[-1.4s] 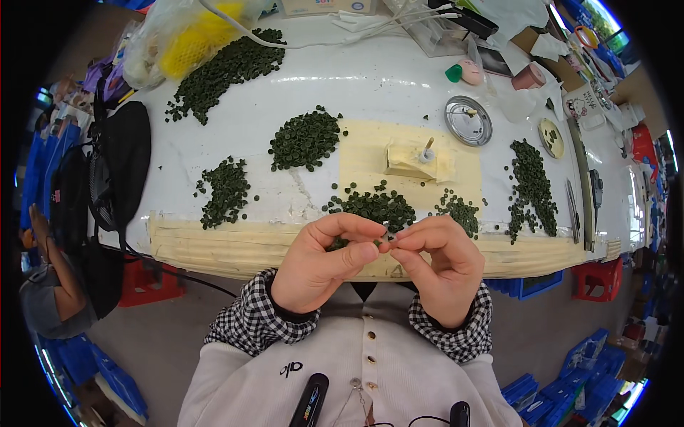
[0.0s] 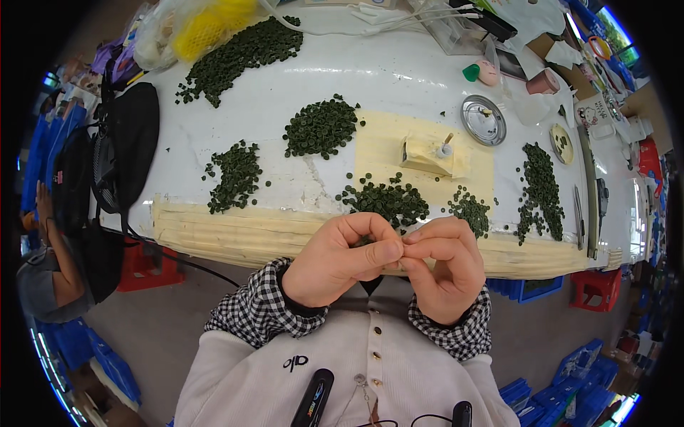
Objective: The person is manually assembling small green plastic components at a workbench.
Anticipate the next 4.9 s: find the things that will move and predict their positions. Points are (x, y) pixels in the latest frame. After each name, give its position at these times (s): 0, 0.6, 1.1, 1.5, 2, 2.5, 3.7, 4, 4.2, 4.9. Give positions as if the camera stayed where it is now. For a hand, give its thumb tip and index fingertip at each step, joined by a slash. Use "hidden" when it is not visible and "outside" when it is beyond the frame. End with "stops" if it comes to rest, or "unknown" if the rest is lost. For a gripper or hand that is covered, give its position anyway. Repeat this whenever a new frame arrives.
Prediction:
handful of green plastic pieces: hidden (346, 247) (345, 243) (346, 244) (346, 244) (346, 244) (328, 250) hidden hidden hidden
left hand: (391, 239)/(398, 249) (386, 247)/(394, 245) (388, 245)/(394, 242) (391, 249)/(394, 243) (389, 248)/(392, 242) (386, 247)/(389, 243) (351, 202)/(381, 196) (366, 216)/(388, 201) (366, 216)/(388, 211) (374, 225)/(388, 218)
right hand: (398, 259)/(410, 247) (408, 248)/(412, 235) (404, 244)/(405, 232) (406, 244)/(405, 231) (408, 247)/(407, 235) (406, 247)/(404, 235) (462, 230)/(468, 226) (468, 228)/(470, 223) (463, 231)/(465, 223) (462, 238)/(460, 228)

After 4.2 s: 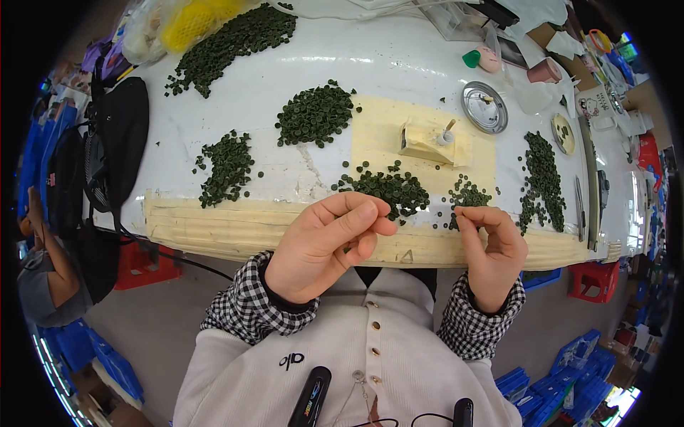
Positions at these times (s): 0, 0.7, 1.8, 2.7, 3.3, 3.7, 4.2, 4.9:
small green plastic disc: hidden hidden (431, 225) (400, 224) (405, 259) (402, 248) (399, 235) (393, 232)
left hand: (364, 206)/(387, 201) (372, 215)/(387, 208) (380, 224)/(400, 207) (385, 232)/(392, 222) (392, 257)/(402, 248) (393, 250)/(401, 247) (386, 241)/(390, 237) (381, 235)/(384, 236)
right hand: (464, 220)/(467, 212) (463, 228)/(461, 218) (430, 235)/(433, 217) (408, 232)/(415, 221) (402, 264)/(412, 254) (404, 257)/(413, 243) (405, 241)/(403, 228) (401, 237)/(399, 224)

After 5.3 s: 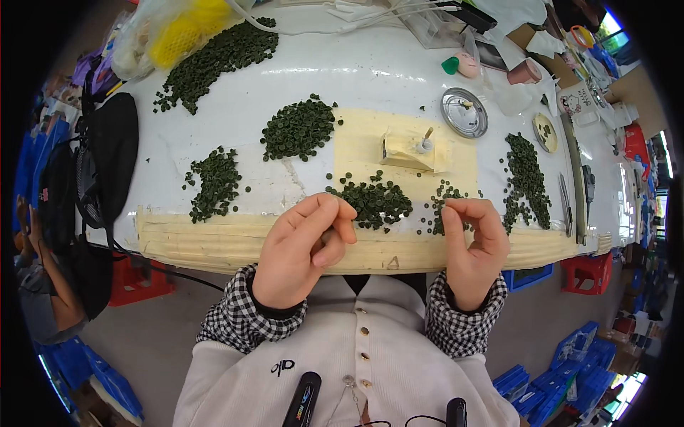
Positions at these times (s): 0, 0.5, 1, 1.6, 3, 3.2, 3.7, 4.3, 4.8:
small green plastic cap: hidden hidden hidden (376, 226) (380, 250) (382, 250) (382, 243) (382, 244) hidden
left hand: (328, 203)/(347, 219) (317, 202)/(342, 217) (335, 215)/(360, 202) (348, 221)/(368, 218) (366, 244)/(379, 254) (369, 243)/(378, 248) (370, 249)/(377, 243) (369, 248)/(375, 244) (336, 208)/(355, 215)
right hand: (445, 213)/(450, 208) (445, 208)/(451, 209) (441, 216)/(444, 209) (392, 244)/(398, 229) (382, 258)/(389, 244) (384, 255)/(393, 244) (392, 249)/(393, 238) (390, 250)/(387, 235) (443, 219)/(447, 204)

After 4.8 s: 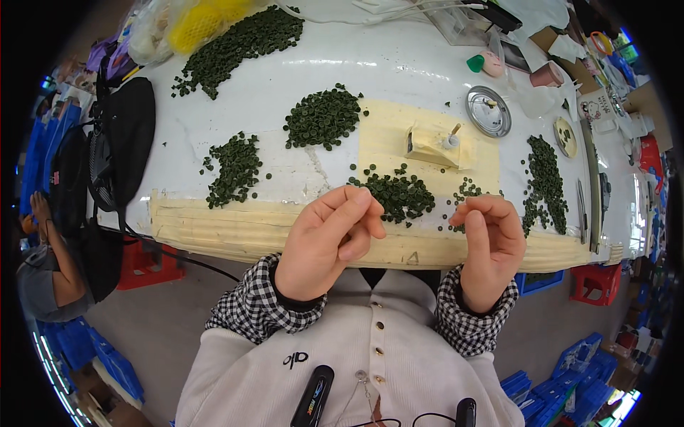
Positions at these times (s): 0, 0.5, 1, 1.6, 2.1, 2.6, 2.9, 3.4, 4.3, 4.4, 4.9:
left hand: (359, 200)/(379, 208) (340, 193)/(370, 198) (356, 206)/(380, 197) (370, 219)/(391, 208) (377, 224)/(388, 216) (399, 238)/(405, 230) (397, 236)/(401, 230) (393, 234)/(396, 230) (382, 227)/(396, 218) (379, 228)/(394, 218) (387, 246)/(392, 227)
right hand: (466, 217)/(470, 202) (460, 221)/(467, 218) (472, 221)/(479, 215) (471, 222)/(469, 214) (434, 231)/(427, 217) (417, 241)/(416, 226) (416, 241)/(411, 221) (407, 241)/(408, 224) (416, 235)/(426, 228) (415, 237)/(425, 228) (416, 244)/(423, 234)

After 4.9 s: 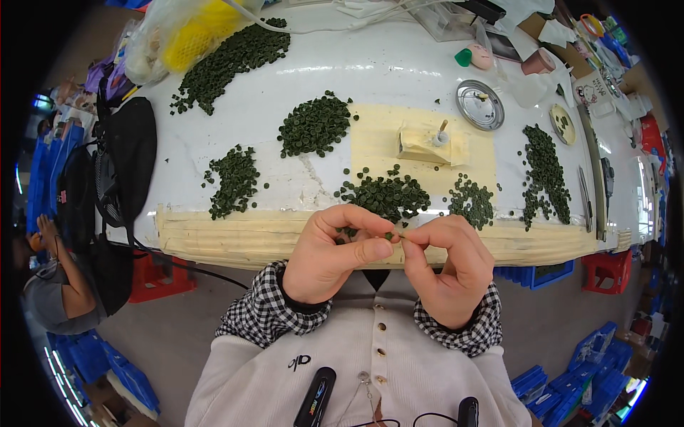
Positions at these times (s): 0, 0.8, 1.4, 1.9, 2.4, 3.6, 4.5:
left hand: (382, 247)/(385, 228) (381, 240)/(388, 227) (380, 234)/(394, 231) (386, 235)/(391, 230) (386, 239)/(389, 232) (355, 207)/(371, 194) (366, 220)/(387, 205)
right hand: (411, 244)/(416, 233) (404, 244)/(407, 232) (405, 243)/(406, 231) (408, 239)/(412, 228) (404, 240)/(403, 228) (418, 225)/(416, 210) (414, 233)/(410, 222)

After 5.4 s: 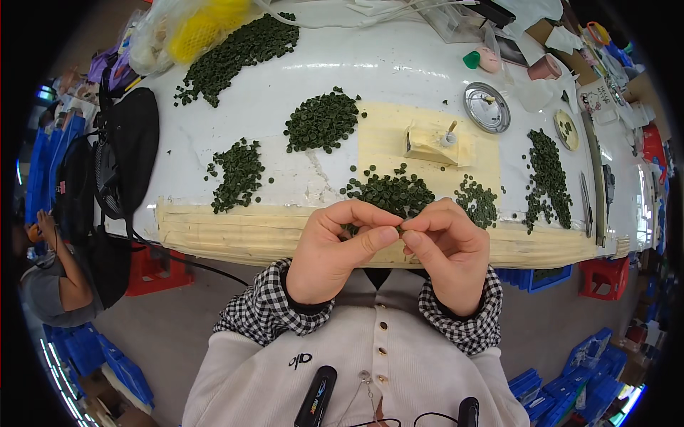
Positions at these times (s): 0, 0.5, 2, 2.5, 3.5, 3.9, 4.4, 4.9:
handful of green plastic pieces: hidden (344, 240) (345, 247) (345, 241) (341, 242) (342, 244) (335, 218) (320, 236)
left hand: (386, 234)/(394, 220) (389, 238)/(394, 226) (386, 240)/(397, 225) (387, 235)/(394, 219) (388, 238)/(389, 222) (391, 238)/(392, 224) (379, 213)/(378, 194) (337, 194)/(353, 173)
right hand: (407, 238)/(408, 226) (410, 238)/(411, 229) (407, 239)/(406, 232) (410, 233)/(407, 225) (410, 234)/(406, 226) (408, 237)/(404, 229) (415, 229)/(412, 213) (415, 234)/(410, 215)

